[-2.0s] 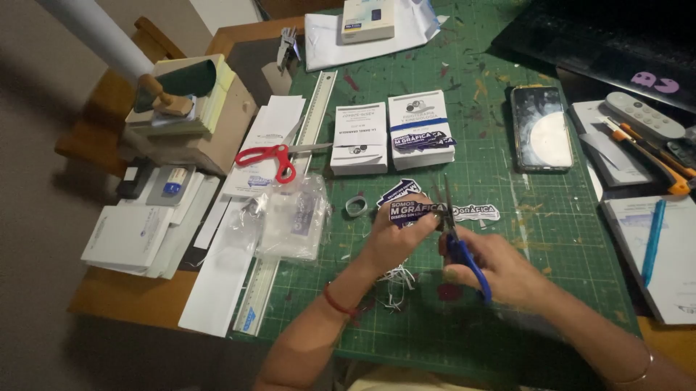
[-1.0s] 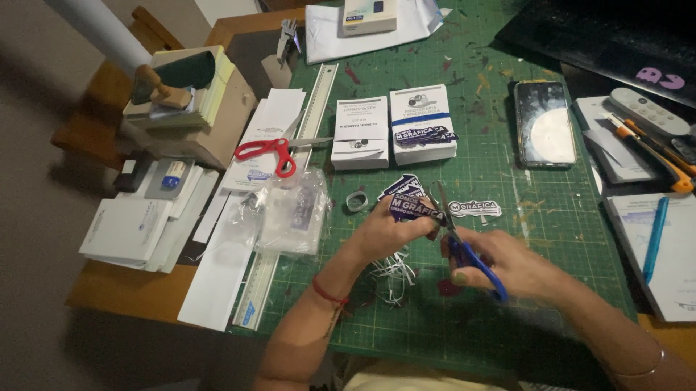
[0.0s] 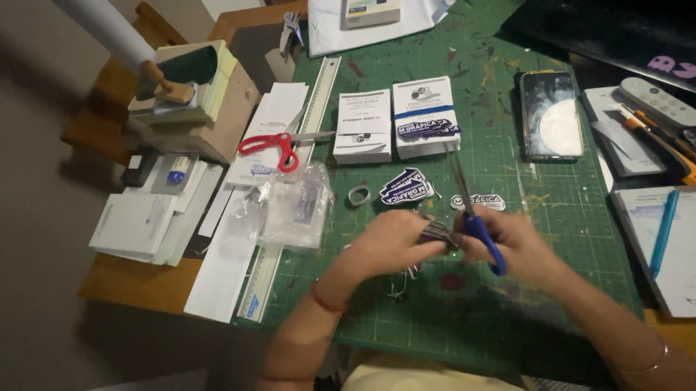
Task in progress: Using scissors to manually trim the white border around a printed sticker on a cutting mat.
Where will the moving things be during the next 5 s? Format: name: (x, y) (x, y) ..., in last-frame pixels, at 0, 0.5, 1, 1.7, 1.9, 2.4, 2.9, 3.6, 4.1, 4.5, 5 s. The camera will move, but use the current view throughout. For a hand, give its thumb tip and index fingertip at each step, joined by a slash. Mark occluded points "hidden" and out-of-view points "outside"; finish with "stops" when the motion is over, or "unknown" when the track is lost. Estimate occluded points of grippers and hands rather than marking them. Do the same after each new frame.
blue-handled scissors: (471, 217) (482, 209) (472, 211) (483, 208) (483, 206) (488, 202) (557, 110) (545, 110) (617, 84) (550, 120) (569, 88)
navy M Gráfica sticker: (435, 230) (430, 185) (430, 123) (422, 125) stops
navy M Gráfica sticker: (407, 192) (407, 192) (407, 192) (419, 185) (418, 185) (418, 179) (420, 160) (445, 161) (464, 161) (445, 164) (435, 157)
left hand: (447, 252)/(430, 249) (423, 186)/(425, 173) (418, 124)/(410, 122) (411, 191)/(407, 174) (406, 199)/(404, 184) (407, 189)/(405, 182) (403, 182)/(400, 186) (411, 194)/(416, 189) (426, 196)/(433, 202) (420, 197)/(429, 200) (415, 194)/(424, 191)
right hand: (460, 244)/(460, 239) (458, 234)/(457, 221) (455, 240)/(453, 228) (464, 231)/(462, 216) (465, 234)/(464, 218) (467, 226)/(468, 210) (518, 127)/(586, 97) (518, 120)/(574, 95) (573, 98)/(605, 77) (548, 139)/(553, 112) (545, 105)/(551, 92)

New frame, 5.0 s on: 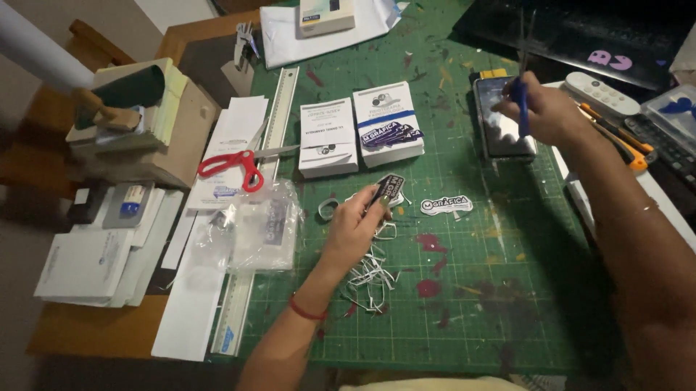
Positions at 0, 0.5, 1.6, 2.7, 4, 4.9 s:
blue-handled scissors: (521, 87) (514, 98) (560, 105) (446, 176) (417, 235) (422, 236)
navy M Gráfica sticker: (387, 190) (385, 187) (386, 187) (403, 187) (387, 191) (382, 197)
left hand: (384, 204)/(393, 200) (381, 199)/(391, 201) (378, 204)/(387, 192) (414, 219)/(415, 222) (390, 206)/(390, 227) (387, 208)/(389, 231)
right hand: (500, 104)/(505, 91) (495, 112)/(505, 98) (530, 124)/(535, 115) (419, 196)/(426, 171) (405, 268)/(415, 253) (413, 269)/(414, 259)

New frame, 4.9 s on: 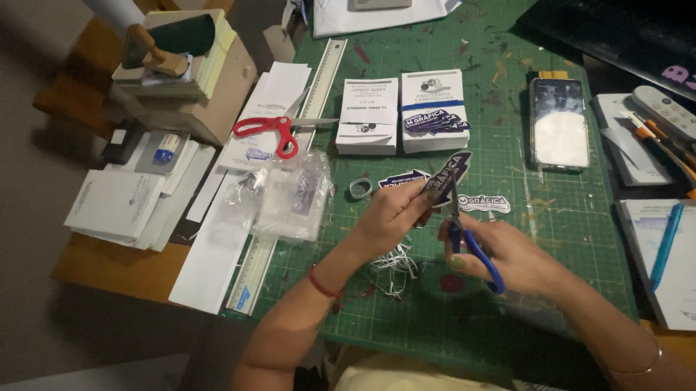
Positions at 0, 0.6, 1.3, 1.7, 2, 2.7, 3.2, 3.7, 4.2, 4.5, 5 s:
blue-handled scissors: (459, 229) (455, 228) (454, 234) (451, 236) (450, 235) (450, 233) (458, 226) (460, 218) (462, 217) (465, 216) (473, 212)
navy M Gráfica sticker: (446, 178) (447, 180) (449, 187) (452, 191) (454, 190) (450, 186) (447, 183) (444, 183) (449, 184) (451, 188) (457, 192)
left hand: (432, 194)/(429, 218) (433, 196)/(425, 217) (427, 204)/(421, 220) (430, 202)/(423, 218) (433, 201)/(424, 218) (430, 200)/(425, 216) (442, 209)/(430, 230) (447, 209)/(435, 237) (451, 212)/(438, 237) (456, 213)/(445, 241) (463, 222)/(442, 249)
right hand: (447, 261)/(445, 252) (445, 261)/(448, 256) (449, 271)/(452, 265) (446, 275)/(445, 268) (445, 271)/(443, 264) (442, 268)/(449, 266) (447, 261)/(445, 256) (448, 262)/(456, 258) (442, 258)/(452, 254) (443, 255)/(449, 250) (446, 247)/(452, 244)

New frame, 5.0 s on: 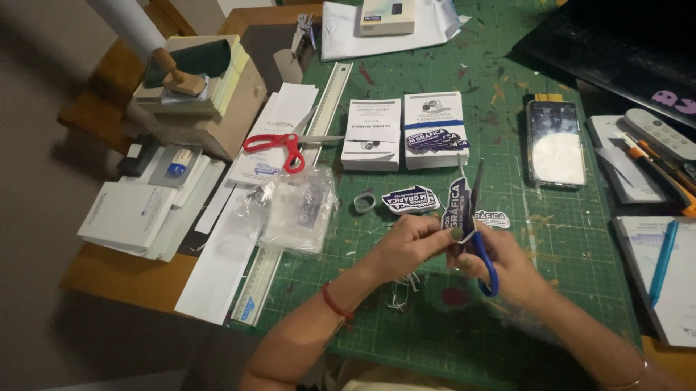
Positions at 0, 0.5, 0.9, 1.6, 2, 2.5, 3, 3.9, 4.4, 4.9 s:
blue-handled scissors: (472, 226) (474, 224) (470, 224) (461, 235) (460, 232) (461, 232) (459, 233) (458, 245) (460, 246) (461, 235)
navy M Gráfica sticker: (457, 206) (455, 203) (442, 198) (438, 209) (442, 211) (443, 211) (442, 212) (429, 216) (427, 219) (443, 227)
left hand: (462, 235)/(443, 261) (453, 231)/(441, 250) (433, 213)/(444, 206) (434, 210)/(440, 213) (437, 212)/(445, 216) (438, 210)/(446, 216) (436, 210)/(445, 214) (420, 223)/(430, 225) (423, 229)/(429, 231) (437, 224)/(446, 228)
right hand: (446, 260)/(453, 257) (456, 252)/(456, 252) (454, 251)/(454, 248) (447, 265)/(451, 258) (446, 264)/(445, 255) (445, 267)/(445, 259) (446, 265)/(446, 259) (447, 275)/(453, 274) (452, 279)/(461, 275) (452, 269)/(457, 267)

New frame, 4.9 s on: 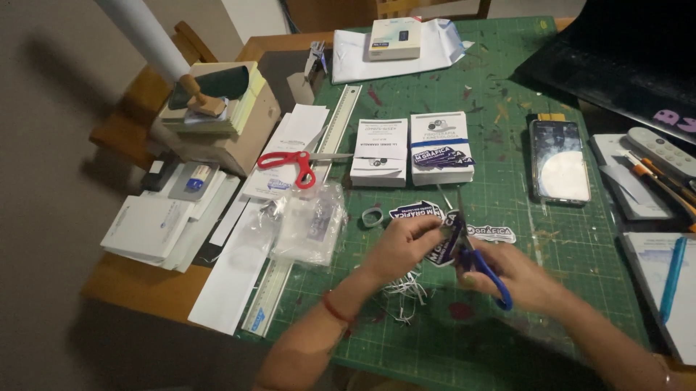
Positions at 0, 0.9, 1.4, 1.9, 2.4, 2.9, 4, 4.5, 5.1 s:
blue-handled scissors: (465, 248) (469, 245) (469, 244) (467, 244) (468, 244) (473, 250) (470, 251) (485, 237) (488, 232)
navy M Gráfica sticker: (447, 239) (454, 238) (454, 237) (452, 238) (452, 240) (457, 246) (457, 247) (455, 251) (449, 276)
left hand: (441, 237)/(450, 240) (451, 230)/(455, 243) (450, 232)/(454, 242) (448, 230)/(452, 244) (449, 235)/(449, 248) (454, 235)/(450, 253) (453, 237)/(446, 259) (460, 237)/(439, 259) (453, 263)/(458, 270)
right hand: (457, 280)/(462, 280) (456, 277)/(460, 277) (457, 275)/(462, 277) (457, 276)/(461, 275) (455, 281)/(461, 279) (455, 283)/(457, 282) (454, 280)/(448, 276) (469, 263)/(469, 269) (471, 257)/(470, 261)

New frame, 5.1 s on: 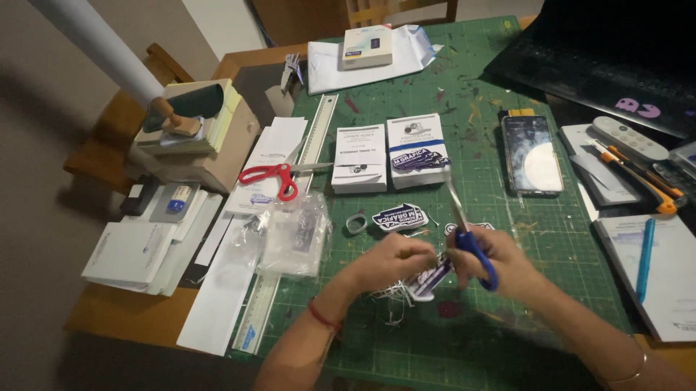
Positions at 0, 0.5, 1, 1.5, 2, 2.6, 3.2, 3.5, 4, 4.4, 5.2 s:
blue-handled scissors: (463, 230) (478, 225) (451, 239) (441, 252) (441, 252) (442, 249) (442, 249) (442, 253) (442, 253) (441, 252) (440, 259)
navy M Gráfica sticker: (431, 276) (427, 237) (402, 215) (402, 217) (404, 220) (407, 231) (404, 231) (399, 227) stops
left hand: (433, 263)/(439, 270) (441, 246)/(440, 264) (416, 232)/(416, 241) (415, 231)/(418, 242) (419, 233)/(421, 242) (426, 239)/(430, 238) (425, 238)/(429, 233) (422, 241)/(423, 239) (416, 243)/(418, 247) (420, 246)/(420, 250) (413, 246)/(412, 249)
right hand: (449, 256)/(449, 259) (457, 243)/(454, 240) (436, 271)/(435, 257) (429, 286)/(428, 276) (428, 282)/(428, 277) (427, 286)/(429, 273) (427, 286)/(435, 283) (432, 289)/(437, 285) (435, 283)/(436, 285) (433, 284)/(434, 285) (434, 293)/(440, 289)

